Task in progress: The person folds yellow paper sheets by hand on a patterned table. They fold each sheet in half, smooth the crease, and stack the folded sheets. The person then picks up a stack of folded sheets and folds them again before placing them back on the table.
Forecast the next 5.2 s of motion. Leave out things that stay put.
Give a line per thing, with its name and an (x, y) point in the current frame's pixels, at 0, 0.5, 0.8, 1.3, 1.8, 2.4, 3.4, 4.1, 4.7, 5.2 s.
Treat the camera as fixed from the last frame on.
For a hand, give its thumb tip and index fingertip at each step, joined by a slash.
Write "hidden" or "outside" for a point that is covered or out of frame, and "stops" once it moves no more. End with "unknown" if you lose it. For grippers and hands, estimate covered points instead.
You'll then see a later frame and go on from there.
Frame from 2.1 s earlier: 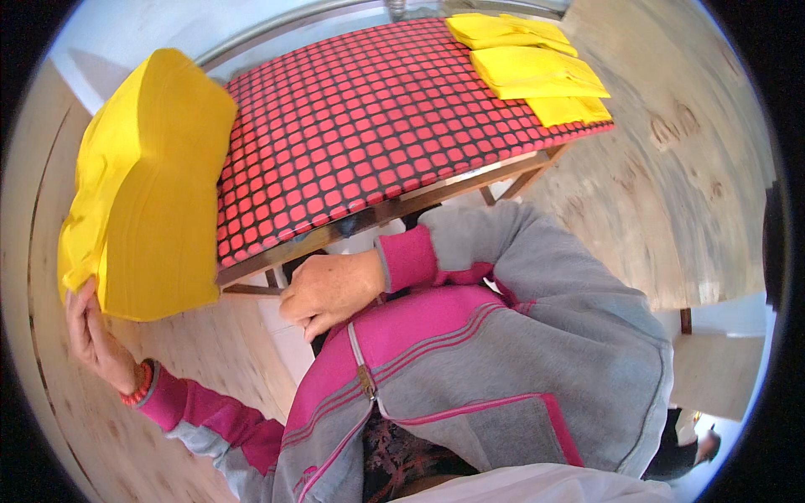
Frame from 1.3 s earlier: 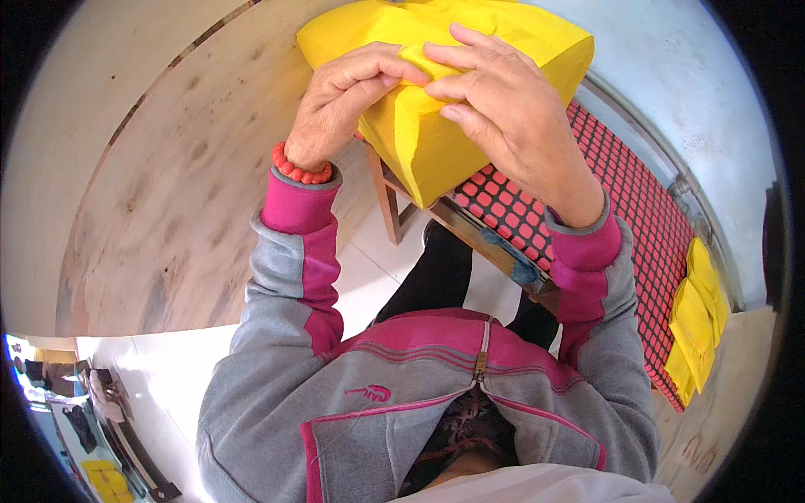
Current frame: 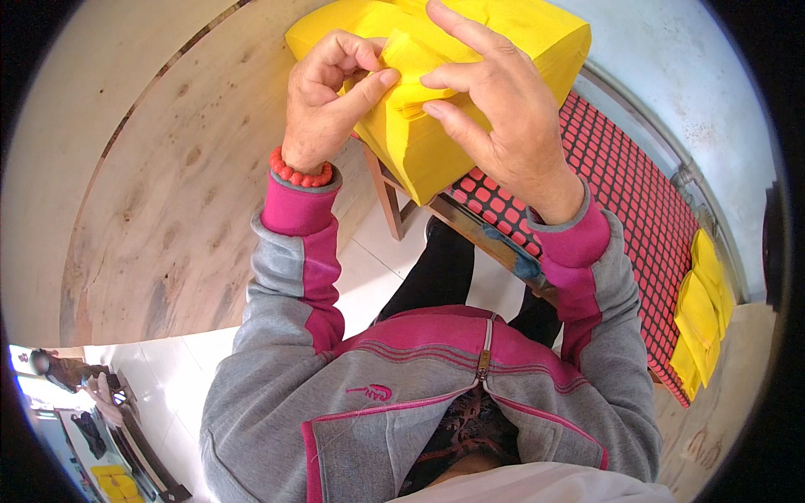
small bundle of yellow sheets: (434, 25) (447, 29) (440, 28) hidden hidden (443, 47) (427, 31) stops
left hand: (387, 76)/(377, 67) (382, 87)/(406, 78) (377, 90)/(399, 82) (369, 78)/(388, 78) (374, 77)/(397, 78) (374, 82)/(406, 83) (377, 90)/(398, 81) (383, 77)/(385, 69) (370, 82)/(393, 75) (388, 84)/(393, 73)
right hand: (435, 81)/(438, 60) (450, 95)/(453, 84) (446, 90)/(451, 79) (429, 319)/(425, 308) (514, 228)/(524, 215) (478, 283)/(480, 273) (425, 91)/(432, 78) (432, 98)/(440, 77) (428, 93)/(437, 78) (430, 94)/(447, 75)

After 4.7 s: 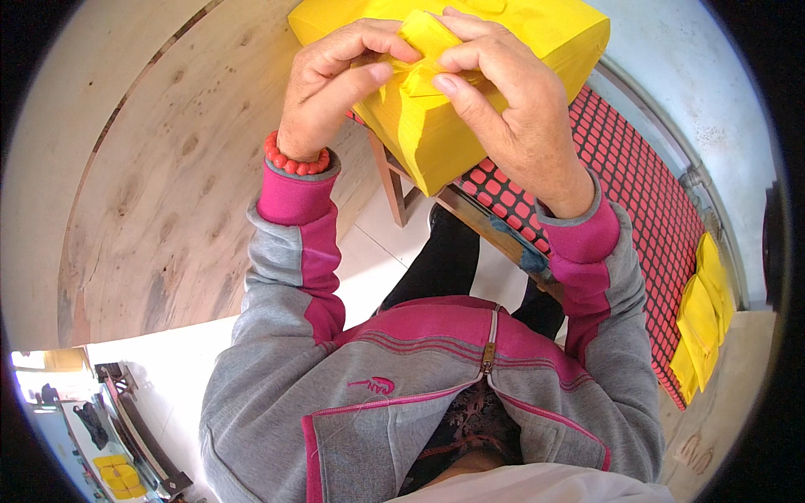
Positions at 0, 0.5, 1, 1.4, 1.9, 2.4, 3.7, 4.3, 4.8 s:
left hand: (380, 66)/(405, 60) (399, 69)/(405, 58) (388, 56)/(392, 46) (382, 73)/(406, 61) (396, 70)/(400, 61) (389, 57)/(387, 47) (376, 77)/(399, 65) stops

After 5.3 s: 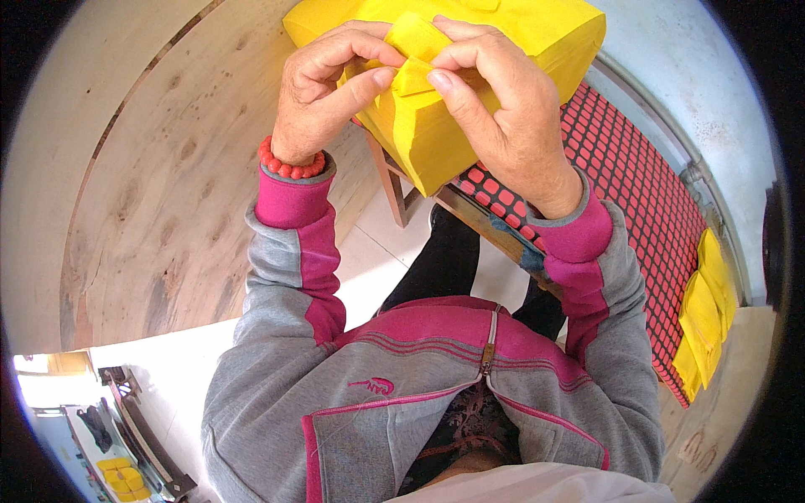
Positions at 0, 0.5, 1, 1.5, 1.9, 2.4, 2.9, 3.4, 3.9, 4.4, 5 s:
small bundle of yellow sheets: (443, 15) (442, 15) (442, 14) (440, 16) (440, 19) (453, 8) (461, 2) (481, 4) (437, 11) stops
left hand: (383, 76)/(394, 66) (383, 69)/(391, 64) (384, 59)/(389, 50) (385, 59)/(388, 50) (373, 67)/(396, 64) (349, 58)/(380, 47) (329, 56)/(357, 51) (327, 60)/(356, 49) (381, 60)/(418, 65) (378, 67)/(408, 63) (397, 63)/(398, 60)
right hand: (438, 80)/(449, 68) (440, 76)/(448, 59) (440, 84)/(443, 69) (438, 86)/(440, 73) (435, 82)/(443, 70) (438, 280)/(443, 273) (522, 223)/(529, 210) (462, 279)/(469, 272) (486, 103)/(484, 79) (447, 74)/(446, 63) (449, 80)/(458, 54)

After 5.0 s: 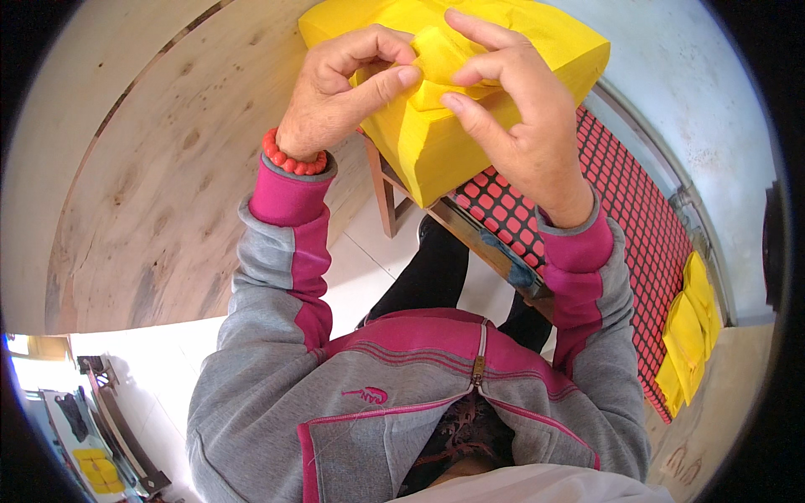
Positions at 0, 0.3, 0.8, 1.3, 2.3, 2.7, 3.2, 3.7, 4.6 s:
left hand: (410, 76)/(411, 72) (407, 68)/(409, 64) (390, 81)/(412, 77) (395, 76)/(410, 75) (400, 62)/(408, 60) (399, 67)/(410, 63) (394, 84)/(404, 71) (408, 82)/(405, 73) (398, 71)/(401, 63)
right hand: (460, 96)/(471, 73) (458, 95)/(457, 82) (453, 94)/(457, 80) (453, 94)/(455, 78) (457, 99)/(470, 73) (456, 90)/(462, 79) (455, 92)/(462, 78) (455, 92)/(460, 68) (457, 98)/(461, 85)

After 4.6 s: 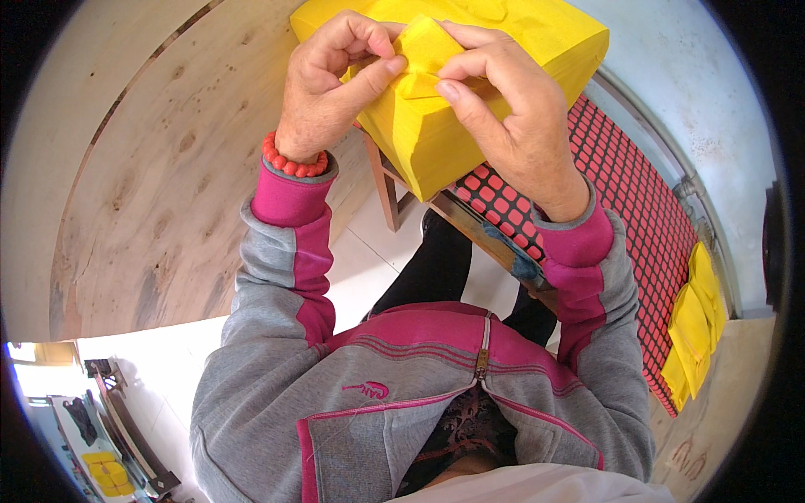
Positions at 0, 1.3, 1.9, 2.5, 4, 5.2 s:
small bundle of yellow sheets: (447, 15) (447, 18) (449, 18) (451, 17) (448, 19) (445, 56)
left hand: (391, 64)/(393, 55) (392, 82)/(399, 72) (397, 76)/(400, 75) (397, 72)/(399, 72) (397, 67)/(401, 68) (378, 53)/(386, 47)
right hand: (451, 89)/(455, 76) (443, 87)/(454, 75) (447, 84)/(456, 74) (445, 82)/(454, 69) (448, 92)/(454, 76) (529, 84)/(514, 76)

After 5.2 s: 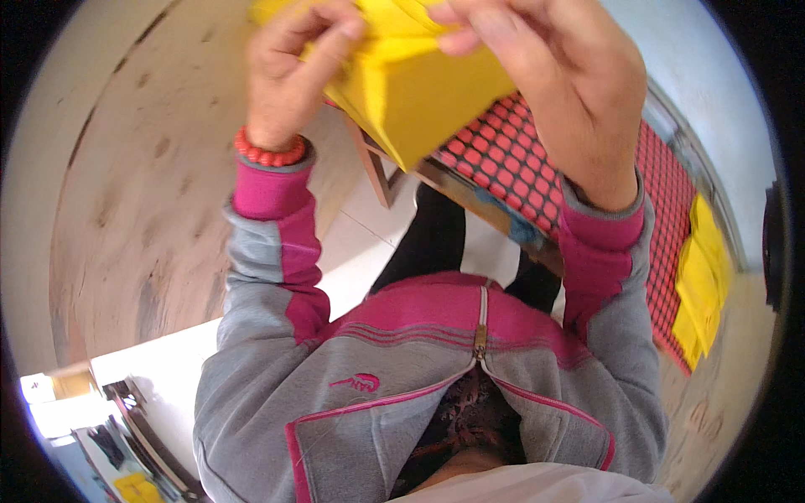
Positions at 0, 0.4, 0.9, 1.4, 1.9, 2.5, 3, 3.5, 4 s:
small bundle of yellow sheets: (400, 13) (409, 9) (417, 6) outside outside outside outside outside outside
left hand: (335, 24)/(343, 18) (357, 14)/(362, 15) (332, 18)/(343, 14) (334, 34)/(376, 34) (330, 33)/(376, 31) (356, 45)/(377, 33) (371, 34)/(361, 26) (387, 28)/(394, 2) outside
right hand: (486, 20)/(469, 15) (458, 256)/(461, 248) (518, 197)/(526, 181) (473, 205)/(472, 189) (419, 47)/(412, 30) (423, 48)/(430, 33) (474, 25)/(470, 1) (524, 52)/(530, 32) (538, 40)/(515, 34)

